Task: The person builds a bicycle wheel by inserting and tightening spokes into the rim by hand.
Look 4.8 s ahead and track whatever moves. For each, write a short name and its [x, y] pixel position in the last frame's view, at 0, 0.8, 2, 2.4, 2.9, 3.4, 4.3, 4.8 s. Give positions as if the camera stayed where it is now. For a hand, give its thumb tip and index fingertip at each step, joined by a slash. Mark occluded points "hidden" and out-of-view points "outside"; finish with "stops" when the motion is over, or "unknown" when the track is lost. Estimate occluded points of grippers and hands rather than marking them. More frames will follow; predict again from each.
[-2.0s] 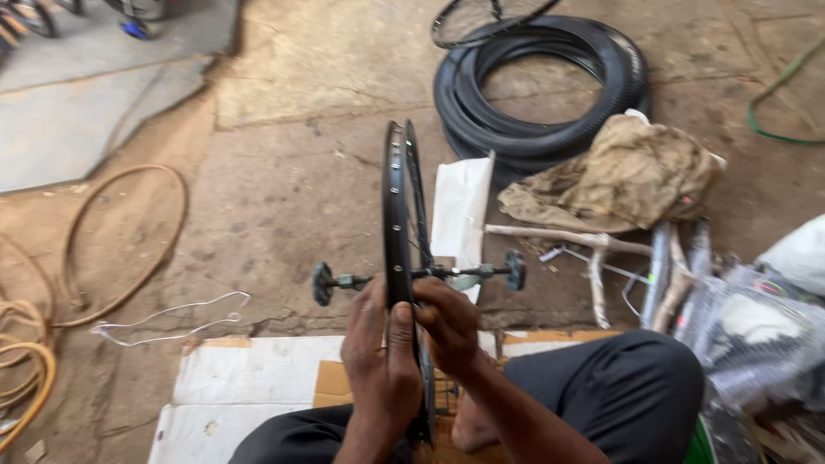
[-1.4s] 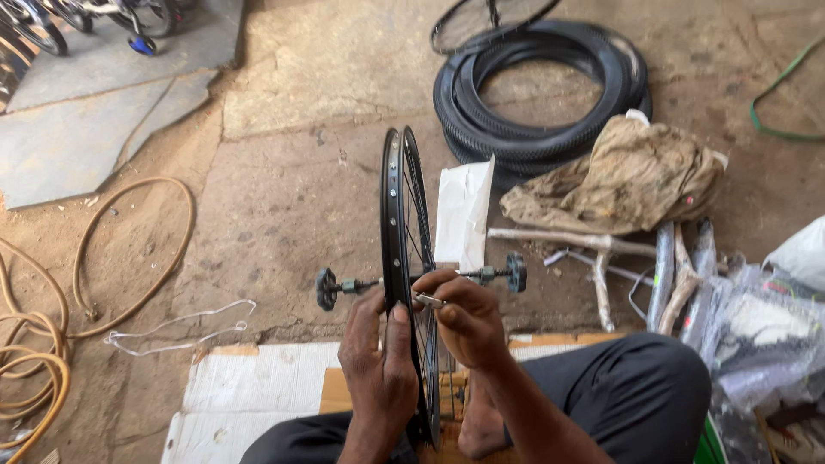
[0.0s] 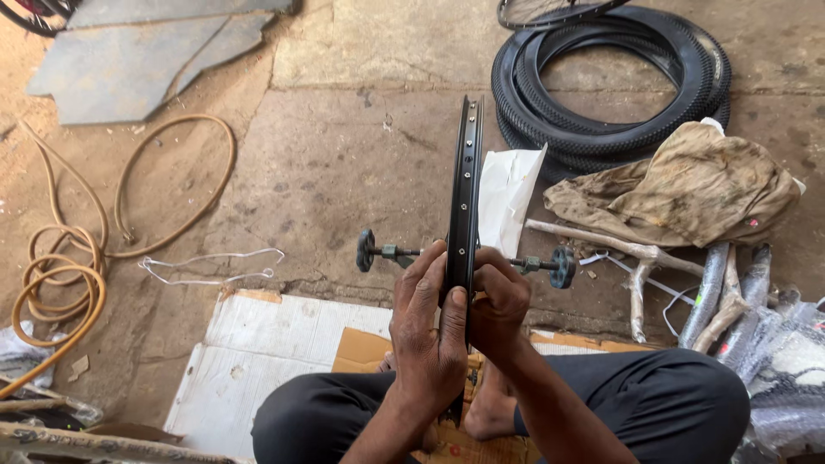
left hand: [455, 293]/[448, 254] [450, 292]/[447, 259] [456, 291]/[447, 250] [457, 292]/[451, 253] [456, 293]/[454, 255] [456, 289]/[454, 256] [436, 298]/[450, 267] [469, 303]/[454, 258]
right hand: [444, 278]/[456, 284] [442, 281]/[459, 280] [473, 287]/[453, 270] [471, 288]/[445, 272] [464, 310]/[466, 282] [450, 298]/[466, 296] [452, 308]/[448, 284] [469, 275]/[475, 260]

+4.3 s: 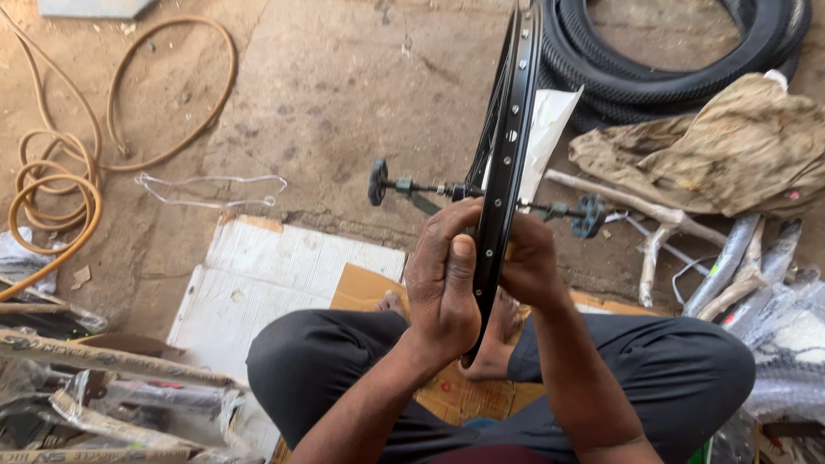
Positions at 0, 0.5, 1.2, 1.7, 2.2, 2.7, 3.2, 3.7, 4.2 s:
left hand: [462, 240]/[480, 207] [499, 249]/[485, 198] [523, 262]/[466, 186] [525, 263]/[466, 191] [525, 268]/[472, 193] [527, 271]/[468, 195] [523, 260]/[477, 202] [529, 263]/[474, 192] [528, 269]/[476, 193]
right hand: [471, 253]/[469, 226] [494, 219]/[504, 203] [502, 208]/[502, 176] [480, 199]/[501, 192] [479, 223]/[496, 209] [496, 229]/[502, 209] [508, 219]/[500, 192] [517, 242]/[504, 193] [507, 206]/[511, 186]

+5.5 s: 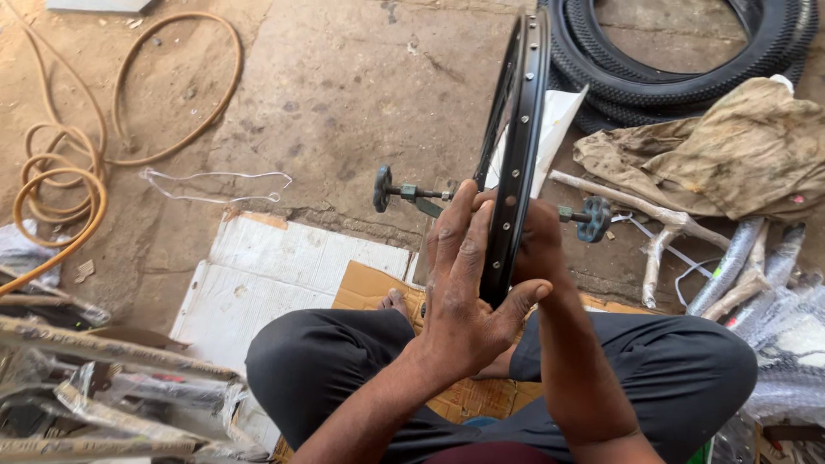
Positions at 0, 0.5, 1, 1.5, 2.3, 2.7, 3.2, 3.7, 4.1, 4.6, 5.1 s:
small metal spoke wrench: hidden hidden hidden hidden [520, 228] hidden hidden hidden hidden hidden [560, 198]
left hand: [546, 291]/[484, 203] [545, 288]/[487, 204] [542, 285]/[485, 202] [540, 284]/[485, 202] [542, 283]/[481, 199] [540, 281]/[482, 198] [549, 267]/[491, 185] [543, 255]/[486, 176] [546, 252]/[491, 177] [544, 258]/[491, 180] [521, 288]/[479, 255]
right hand: [480, 215]/[479, 205] [510, 232]/[513, 215] [487, 206]/[504, 191] [519, 245]/[497, 209] [493, 218]/[510, 214] [510, 228]/[520, 206] [516, 259]/[509, 222] [506, 234]/[502, 214] [509, 228]/[495, 199] [508, 230]/[499, 206] [561, 224]/[562, 209]

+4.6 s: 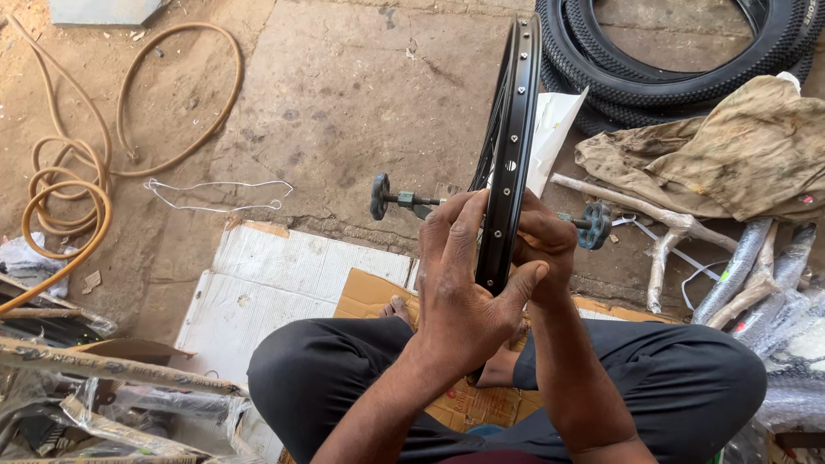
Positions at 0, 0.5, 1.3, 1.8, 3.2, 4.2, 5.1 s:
black spoked bicycle wheel: [504, 196] [498, 201] [508, 207] [512, 208] hidden [485, 232] [482, 229]
left hand: [541, 272]/[484, 194] [519, 303]/[475, 269] [462, 392]/[448, 354] [474, 389]/[457, 368] unknown
right hand: [504, 243]/[494, 219] [559, 236]/[560, 220] [544, 186]/[555, 198] [545, 191]/[546, 197] [537, 197]/[548, 200] [538, 198]/[551, 199] [566, 209]/[559, 204]

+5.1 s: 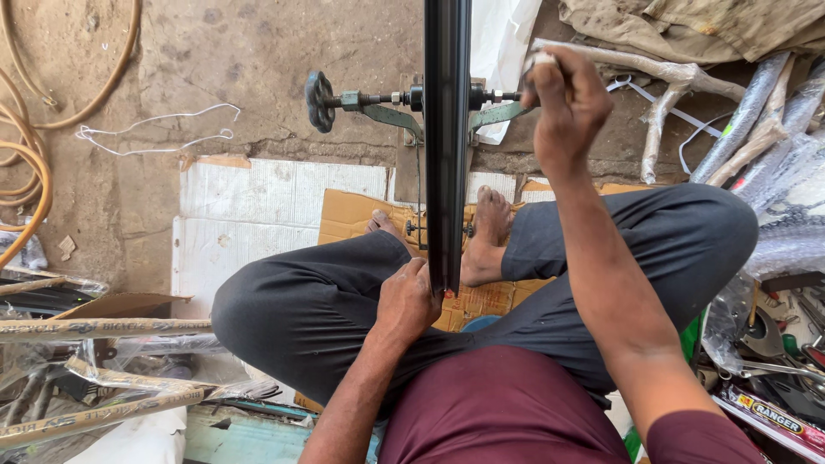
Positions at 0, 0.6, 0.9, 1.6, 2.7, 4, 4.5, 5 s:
black spoked bicycle wheel: [446, 116] [462, 123] [462, 124] [441, 121] [457, 115] [453, 122] [437, 124] [453, 124]
small metal spoke wrench: [541, 59] hidden hidden [476, 156] [480, 156] hidden [475, 157] hidden
left hand: [438, 280]/[436, 267] [425, 276]/[430, 261] [425, 275]/[428, 259] [425, 274]/[430, 254] [474, 246]/[428, 181] [437, 287]/[435, 260] [437, 288]/[435, 276] [441, 283]/[433, 259]
right hand: [536, 70]/[528, 66] [474, 153]/[478, 156] [477, 143]/[473, 152] [461, 155]/[468, 160] [463, 150]/[463, 146] [462, 149]/[463, 147] [458, 156]/[465, 161] [465, 151]/[465, 153]

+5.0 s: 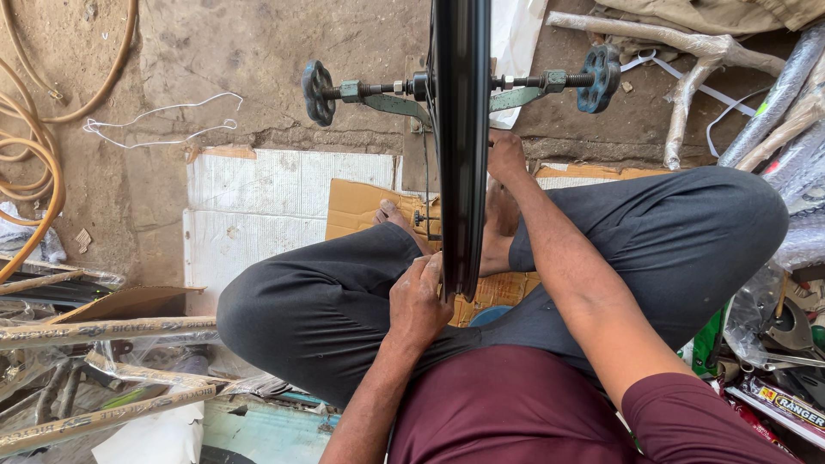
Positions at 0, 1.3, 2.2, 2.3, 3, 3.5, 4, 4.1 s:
black spoked bicycle wheel: [462, 110] [447, 105] [442, 97] [438, 95] [455, 104] [461, 103] [450, 107] [447, 108]
left hand: [450, 277]/[441, 253] [433, 277]/[422, 242] [344, 303]/[371, 232] [348, 288]/[364, 228] [464, 273]/[447, 254] [443, 288]/[433, 260] [447, 288]/[445, 276] [448, 296]/[444, 288]

